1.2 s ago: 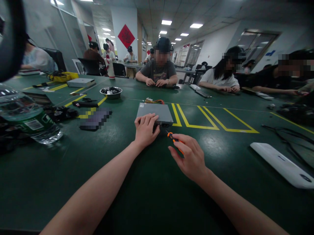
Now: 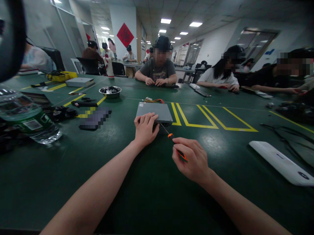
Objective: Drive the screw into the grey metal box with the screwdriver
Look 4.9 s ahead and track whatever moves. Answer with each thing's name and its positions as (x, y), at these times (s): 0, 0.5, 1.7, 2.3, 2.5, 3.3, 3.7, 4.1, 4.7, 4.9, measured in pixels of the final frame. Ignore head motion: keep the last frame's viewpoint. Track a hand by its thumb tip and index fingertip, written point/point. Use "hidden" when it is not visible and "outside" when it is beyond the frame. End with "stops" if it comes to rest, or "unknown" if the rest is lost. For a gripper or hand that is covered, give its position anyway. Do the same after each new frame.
orange and black screwdriver: (174, 141) (184, 141) (187, 139) (183, 141) (184, 141) (183, 143) (183, 144) stops
right hand: (176, 150)/(174, 147) (185, 147)/(185, 144) (185, 144)/(191, 139) (182, 147)/(185, 143) (182, 146)/(186, 144) (182, 148)/(183, 146) (182, 149)/(181, 148) (181, 149)/(182, 145) (179, 152)/(177, 149) (177, 151)/(178, 146)

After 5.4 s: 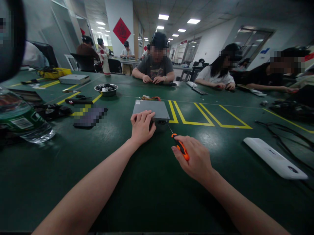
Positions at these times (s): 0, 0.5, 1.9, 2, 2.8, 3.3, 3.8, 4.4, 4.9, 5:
orange and black screwdriver: (178, 142) (178, 142) (173, 144) (173, 143) (172, 143) (166, 143) (167, 142) (167, 141) (162, 144) (162, 143)
right hand: (174, 148)/(175, 142) (174, 148)/(175, 144) (173, 151)/(169, 148) (170, 152)/(168, 148) (169, 152)/(167, 147) (167, 154)/(163, 149) (165, 151)/(164, 147) (164, 148)/(164, 144) (161, 155)/(159, 151) (161, 156)/(160, 151)

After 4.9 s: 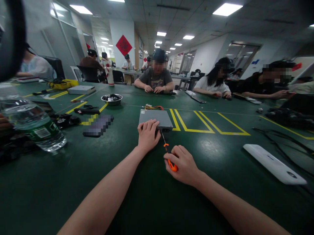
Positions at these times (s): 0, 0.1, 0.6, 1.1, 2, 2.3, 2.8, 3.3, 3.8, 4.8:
orange and black screwdriver: (168, 151) (168, 150) (170, 150) (175, 146) (173, 149) (182, 147) (182, 146) (187, 144) (195, 135) (186, 145)
right hand: (168, 162)/(165, 158) (167, 162)/(166, 157) (168, 161)/(167, 156) (175, 153)/(174, 148) (175, 156)/(171, 152) (180, 152)/(179, 151) (182, 151)/(180, 150) (188, 145)/(185, 145) (198, 132)/(195, 134) (189, 150)/(187, 144)

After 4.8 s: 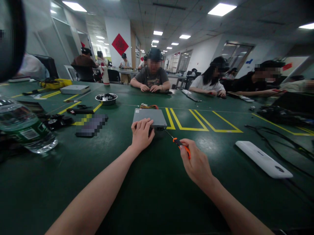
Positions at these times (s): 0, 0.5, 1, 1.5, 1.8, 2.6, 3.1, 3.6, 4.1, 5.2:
right hand: (181, 148)/(179, 142) (181, 149)/(178, 144) (179, 150)/(177, 141) (180, 149)/(177, 144) (178, 148)/(177, 142) (178, 152)/(176, 147) (176, 152)/(174, 145) (180, 146)/(178, 143) (173, 150)/(170, 143) (172, 155)/(170, 146)

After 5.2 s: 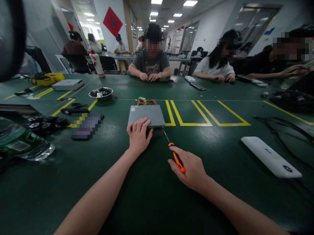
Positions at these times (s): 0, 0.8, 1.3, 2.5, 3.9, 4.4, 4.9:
orange and black screwdriver: (174, 151) (170, 151) (164, 152) (161, 149) (163, 149) (165, 149) (162, 151)
right hand: (170, 161)/(168, 151) (169, 164)/(167, 158) (166, 164)/(161, 159) (164, 164)/(157, 160) (164, 162)/(162, 158) (164, 161)/(164, 153) (162, 162)/(162, 154)

